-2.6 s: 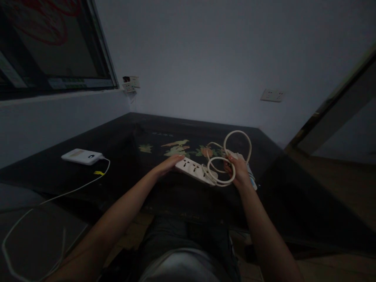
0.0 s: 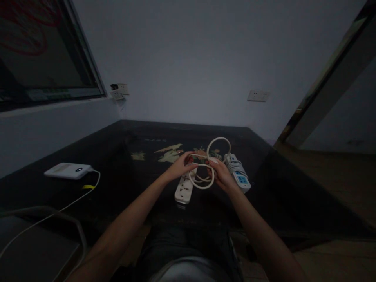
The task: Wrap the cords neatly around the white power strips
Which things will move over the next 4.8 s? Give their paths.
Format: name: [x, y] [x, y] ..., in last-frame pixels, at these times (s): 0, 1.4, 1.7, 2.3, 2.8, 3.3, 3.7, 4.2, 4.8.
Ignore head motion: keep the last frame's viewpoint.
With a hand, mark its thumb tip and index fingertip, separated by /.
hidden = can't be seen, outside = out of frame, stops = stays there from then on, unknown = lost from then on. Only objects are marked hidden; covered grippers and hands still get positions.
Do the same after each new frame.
left hand: [198, 165]/[197, 155] [195, 168]/[198, 155] [196, 168]/[204, 158] [202, 163]/[210, 158] [205, 166]/[211, 167] [204, 166]/[207, 166] [204, 167]/[207, 166] [206, 171]/[211, 172] [208, 174]/[213, 175]
right hand: [208, 161]/[207, 164] [210, 161]/[212, 160] [210, 162]/[211, 159] [211, 162]/[211, 158] [214, 159]/[213, 155] [211, 161]/[212, 153] [212, 162]/[215, 154] [214, 158]/[212, 152] [217, 156]/[220, 156]

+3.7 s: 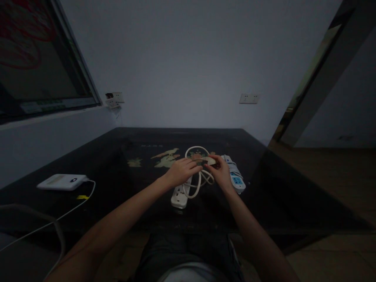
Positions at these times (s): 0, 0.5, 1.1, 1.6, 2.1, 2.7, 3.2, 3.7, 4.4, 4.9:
left hand: [197, 170]/[200, 169] [200, 174]/[205, 174] [202, 177]/[207, 178] [202, 177]/[207, 178] [189, 169]/[195, 169] [190, 164]/[196, 159] [192, 172]/[192, 169] [192, 169]/[193, 163] [194, 177]/[196, 173] [199, 180]/[199, 180]
right hand: [205, 165]/[208, 157] [207, 161]/[205, 155] [210, 159]/[214, 158] [213, 158]/[216, 153] [227, 153]/[229, 150] [197, 171]/[198, 160] [203, 171]/[202, 165] [210, 168]/[210, 163] [207, 170]/[206, 168] [213, 153]/[214, 149]

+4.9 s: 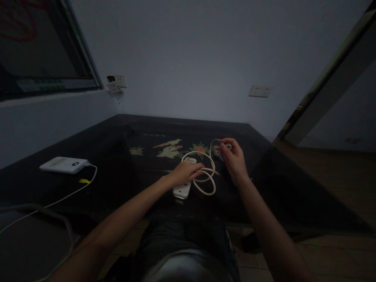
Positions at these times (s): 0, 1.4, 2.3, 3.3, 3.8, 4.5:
left hand: [203, 173]/[203, 172] [188, 175]/[189, 172] [191, 163]/[197, 161] [200, 164]/[208, 162] [201, 167]/[203, 159] [185, 144]/[185, 146]
right hand: [221, 146]/[221, 142] [255, 127]/[263, 126] [208, 178]/[196, 174] [207, 166]/[204, 161] [206, 168]/[203, 163] [206, 170]/[205, 167]

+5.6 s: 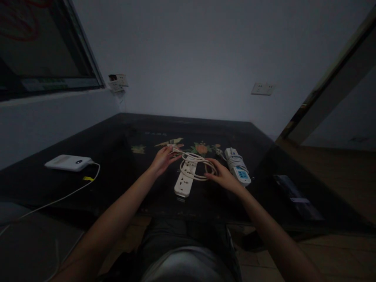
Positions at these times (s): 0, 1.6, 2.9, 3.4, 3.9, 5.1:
white power strip with cream cord: [186, 176] [186, 177] [189, 172] [186, 170] [184, 173] [171, 166]
left hand: [174, 147]/[175, 148] [173, 157]/[171, 149] [189, 187]/[191, 164] [189, 186]/[188, 162] [185, 192]/[183, 168] [166, 180]/[169, 162]
right hand: [206, 173]/[205, 161] [191, 162]/[190, 157] [201, 168]/[199, 158] [199, 175]/[194, 160] [198, 169]/[195, 162] [186, 180]/[186, 166]

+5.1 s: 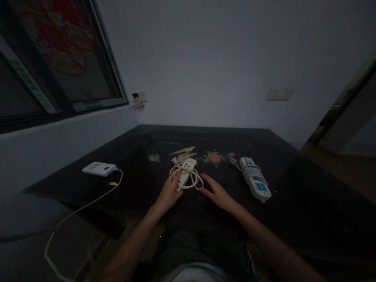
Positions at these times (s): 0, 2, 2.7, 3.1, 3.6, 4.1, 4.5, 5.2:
white power strip with cream cord: [185, 175] [165, 160] stops
left hand: [180, 189]/[183, 170] [167, 172]/[161, 156] [169, 171]/[160, 155] [167, 173]/[160, 154] [164, 179]/[160, 157] [163, 176]/[160, 156] [164, 176]/[159, 156] [165, 173]/[161, 157]
right hand: [200, 190]/[199, 175] [174, 155]/[174, 149] [175, 155]/[173, 151] [175, 154]/[172, 151] [179, 155]/[175, 151] [179, 155]/[175, 151] [180, 155]/[176, 152] [203, 162]/[198, 157]

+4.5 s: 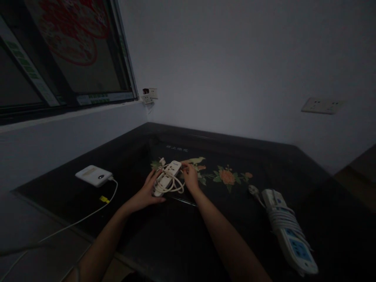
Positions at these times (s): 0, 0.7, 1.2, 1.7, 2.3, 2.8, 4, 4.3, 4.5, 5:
white power strip with cream cord: [167, 177] [166, 180] [169, 178] [166, 179] [163, 181] [160, 184] [160, 183] [159, 188] [156, 189] [156, 189]
white and blue power strip with wrapped cord: [287, 229] [287, 229] [282, 223] [280, 223] [281, 223] [282, 224] [292, 237] [292, 237] [283, 227] [277, 220]
left hand: [163, 198]/[161, 171] [165, 194]/[163, 171] [168, 193]/[167, 172] [179, 166]/[172, 161] unknown
right hand: [185, 170]/[181, 165] [215, 194]/[209, 186] [291, 230]/[295, 214] [277, 228]/[286, 208] [275, 229]/[287, 207] [276, 228]/[289, 208] [171, 223]/[168, 200] [239, 208]/[240, 189] [266, 211]/[282, 195] [266, 212]/[276, 193]

